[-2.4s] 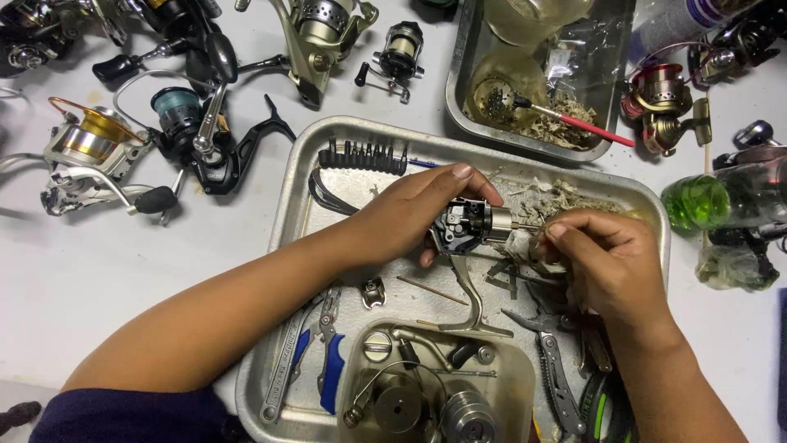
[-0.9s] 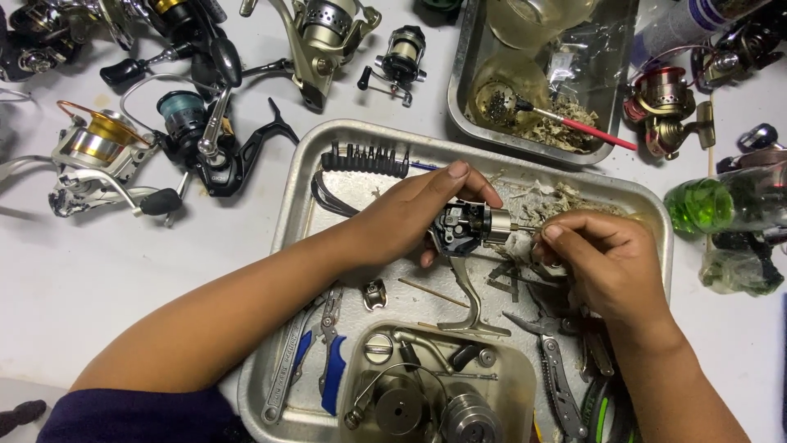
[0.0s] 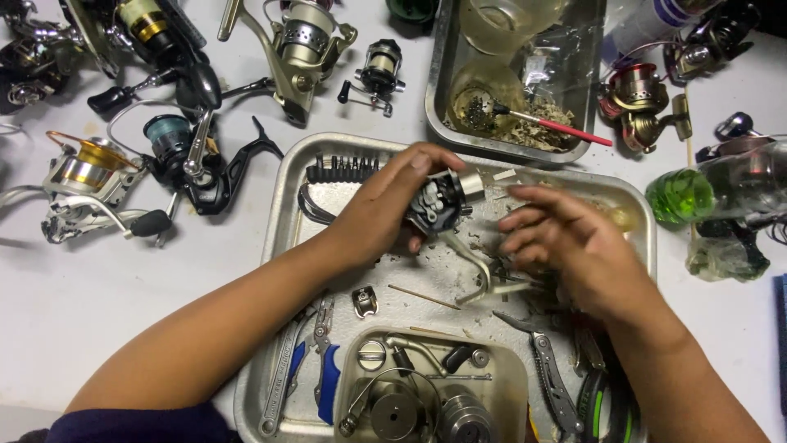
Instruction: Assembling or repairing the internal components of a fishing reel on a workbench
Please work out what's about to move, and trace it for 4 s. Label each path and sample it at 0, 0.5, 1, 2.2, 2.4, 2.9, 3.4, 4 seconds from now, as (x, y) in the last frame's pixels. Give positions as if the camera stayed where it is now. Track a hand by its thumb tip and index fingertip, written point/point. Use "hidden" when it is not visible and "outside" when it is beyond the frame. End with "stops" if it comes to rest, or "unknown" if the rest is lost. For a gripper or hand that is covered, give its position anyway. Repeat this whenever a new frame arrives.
open spinning reel body with silver foot: (439, 206) (474, 216) (467, 235) (420, 194) (413, 185) (408, 177) stops
screwdriver with clear and red handle: (583, 338) (583, 338) (583, 338) (583, 338) (583, 338) (583, 338) (584, 316) (648, 322)
thin metal reel main shaft: (494, 178) (468, 163) (402, 208) (331, 188) (322, 180) stops
left hand: (427, 159)/(458, 175) (445, 177)/(450, 143) (454, 228)/(494, 180) (412, 171)/(445, 148) (404, 160)/(435, 136) (395, 152)/(428, 130) (399, 157)/(429, 133) (400, 161)/(429, 134)
right hand: (540, 228)/(513, 193) (565, 148)/(545, 113) (445, 111)/(421, 71) (595, 281)/(588, 264) (599, 282)/(583, 252) (608, 279)/(592, 251) (569, 328)/(576, 300) (650, 333)/(639, 305)

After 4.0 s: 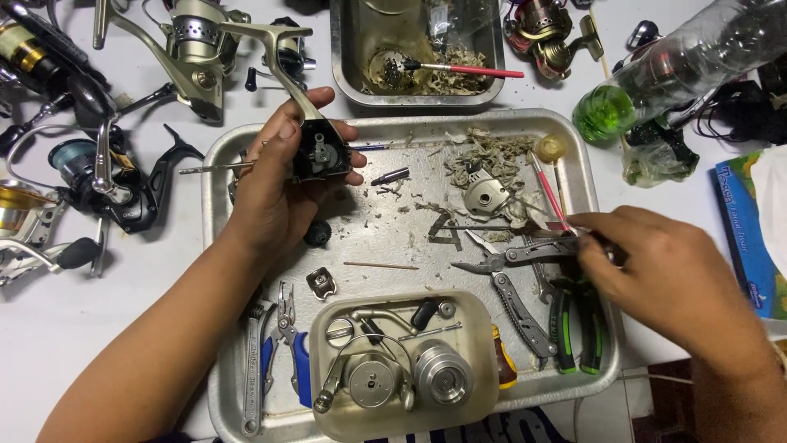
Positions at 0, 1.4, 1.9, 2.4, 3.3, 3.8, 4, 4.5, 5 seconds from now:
open spinning reel body with silver foot: (316, 145) (319, 148) (323, 168) (317, 158) (303, 139) stops
screwdriver with clear and red handle: (580, 233) (442, 206) (448, 236) (421, 218) (394, 107) (380, 96) (361, 87) (357, 98) (339, 90)
thin metal reel main shaft: (221, 167) (252, 196) (270, 246) (269, 238) (224, 159) (216, 155) stops
left hand: (297, 127)/(329, 99) (320, 156)/(339, 122) (338, 197)/(339, 125) (334, 182)/(342, 144) (292, 123)/(305, 99) (279, 118)/(303, 98) (282, 118)/(305, 98) stops
right hand: (588, 244)/(576, 222) (456, 227)/(434, 196) (460, 251)/(422, 225) (431, 252)/(408, 210) (393, 97)/(392, 58) (384, 71)/(385, 46) (364, 101)/(327, 62) (340, 65)/(353, 57) (328, 64)/(299, 19)

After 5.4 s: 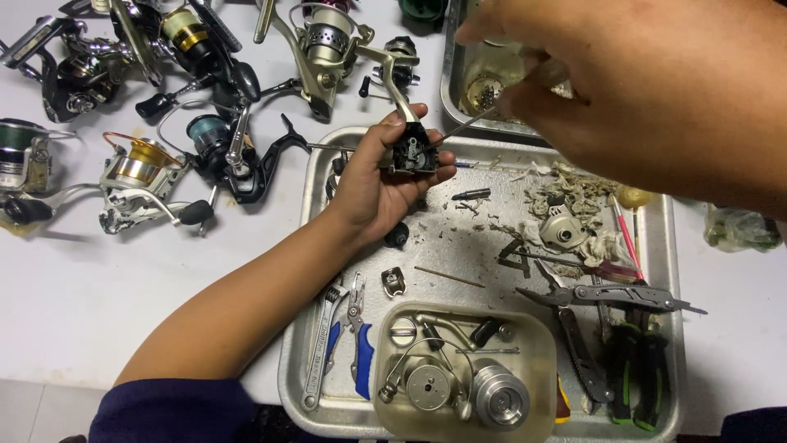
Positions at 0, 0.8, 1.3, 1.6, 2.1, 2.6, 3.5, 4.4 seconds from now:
screwdriver with clear and red handle: (507, 103) (491, 119) (458, 130) (453, 135) (588, 85) (572, 95) (559, 124) (616, 174)
left hand: (400, 125)/(424, 114) (399, 121)/(416, 116) (401, 122)/(415, 119) (399, 121)/(419, 114) (402, 124)/(420, 115) (400, 123)/(418, 109) (403, 123)/(416, 105) (391, 119)/(408, 106)
right hand: (515, 80)/(480, 32) (528, 94)/(577, 120) (526, 90)/(528, 128) (519, 115)/(524, 144) (476, 124)/(497, 154) (473, 141)/(473, 150) (441, 158)/(436, 159) (473, 205)/(482, 205)

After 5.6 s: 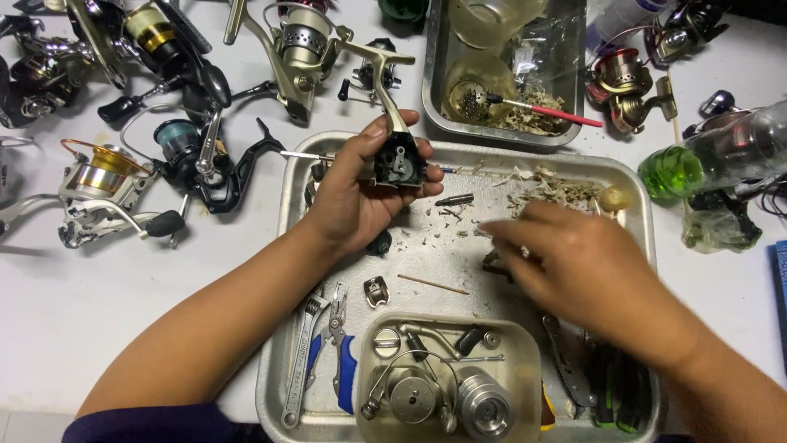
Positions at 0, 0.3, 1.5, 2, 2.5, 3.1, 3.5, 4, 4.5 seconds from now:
open spinning reel body with silver foot: (397, 158) (402, 161) (424, 221) stops
thin metal reel main shaft: (315, 156) (319, 156) (372, 165) (378, 170) (378, 171) (375, 168) stops
left hand: (382, 132)/(413, 121) (387, 138)/(419, 127) (433, 185)/(464, 209) (435, 192)/(458, 220) (437, 194)/(458, 239) (436, 192)/(461, 223) (433, 191)/(467, 209) (435, 191)/(456, 216) (434, 191)/(459, 216)
right hand: (500, 246)/(482, 229) (476, 279)/(463, 258) (379, 144)/(379, 132) (368, 161)/(375, 161) (359, 158)/(372, 159) (360, 153)/(370, 157) (356, 150)/(368, 153) (354, 147)/(361, 150) (363, 147)/(362, 154)

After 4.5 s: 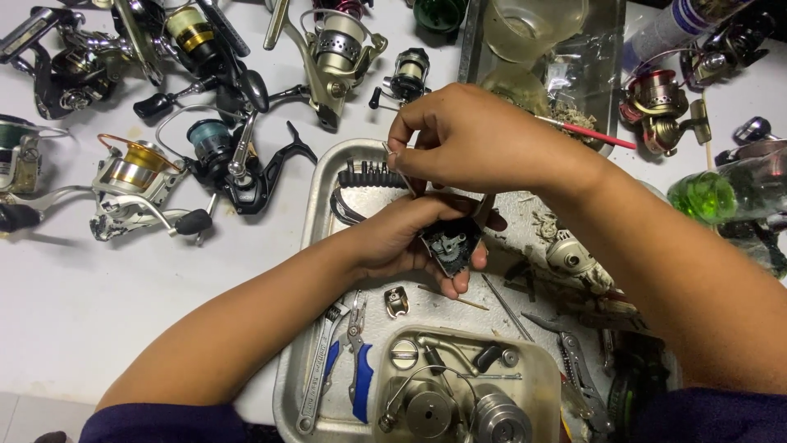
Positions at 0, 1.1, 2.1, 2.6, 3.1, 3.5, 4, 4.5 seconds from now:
open spinning reel body with silver foot: (451, 241) (453, 242) (454, 242) (454, 242) (442, 213) (427, 176) (425, 190) (436, 198)
thin metal reel main shaft: (405, 180) (413, 192) (404, 172) (396, 155) (551, 194) (670, 224) (635, 269) (608, 263)
left hand: (465, 208)/(487, 234) (469, 207)/(497, 226) (464, 216)/(487, 238) (470, 219)/(482, 251) (446, 187)/(481, 188) (411, 155)/(454, 135) (411, 169)/(449, 148) (425, 174)/(460, 159)
right hand: (398, 161)/(396, 167) (404, 169)/(409, 179) (398, 137)/(392, 147) (372, 102)/(372, 110) (755, 47)/(722, 84) (697, 240)/(714, 238) (637, 282)/(648, 281) (636, 286)/(649, 279)

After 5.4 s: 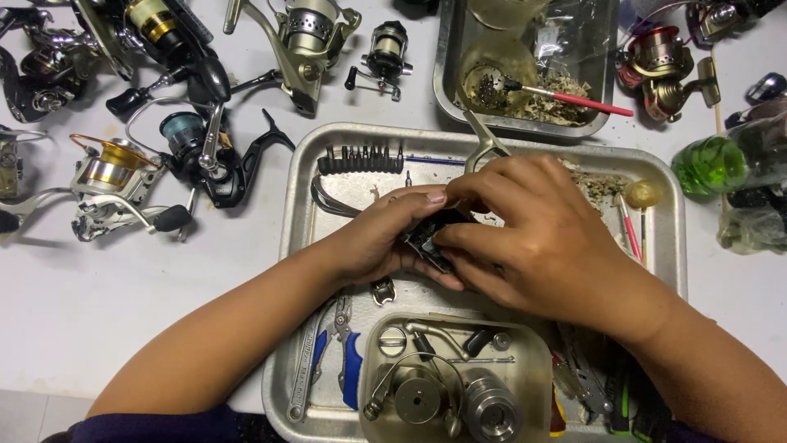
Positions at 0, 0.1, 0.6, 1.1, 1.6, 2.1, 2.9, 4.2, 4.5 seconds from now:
open spinning reel body with silver foot: (437, 231) (437, 231) (436, 233) (435, 234) (435, 235) (432, 234) (414, 181) (408, 175) (405, 173)
wooden toothpick: (442, 281) (442, 281) (442, 281) (442, 281) (442, 281) (442, 281) (442, 281) (432, 283) (457, 209)
left hand: (445, 195)/(480, 199) (444, 195)/(477, 198) (444, 189)/(470, 202) (443, 185)/(472, 211) (444, 188)/(465, 208) (443, 188)/(470, 206) (394, 147)/(442, 136) (394, 152)/(434, 127) (389, 149)/(430, 125)
right hand: (449, 265)/(444, 232) (447, 261)/(443, 230) (440, 264)/(441, 233) (441, 262)/(443, 234) (438, 270)/(443, 235) (446, 266)/(444, 232) (532, 181)/(529, 172) (450, 288)/(457, 285) (476, 249)/(459, 223)

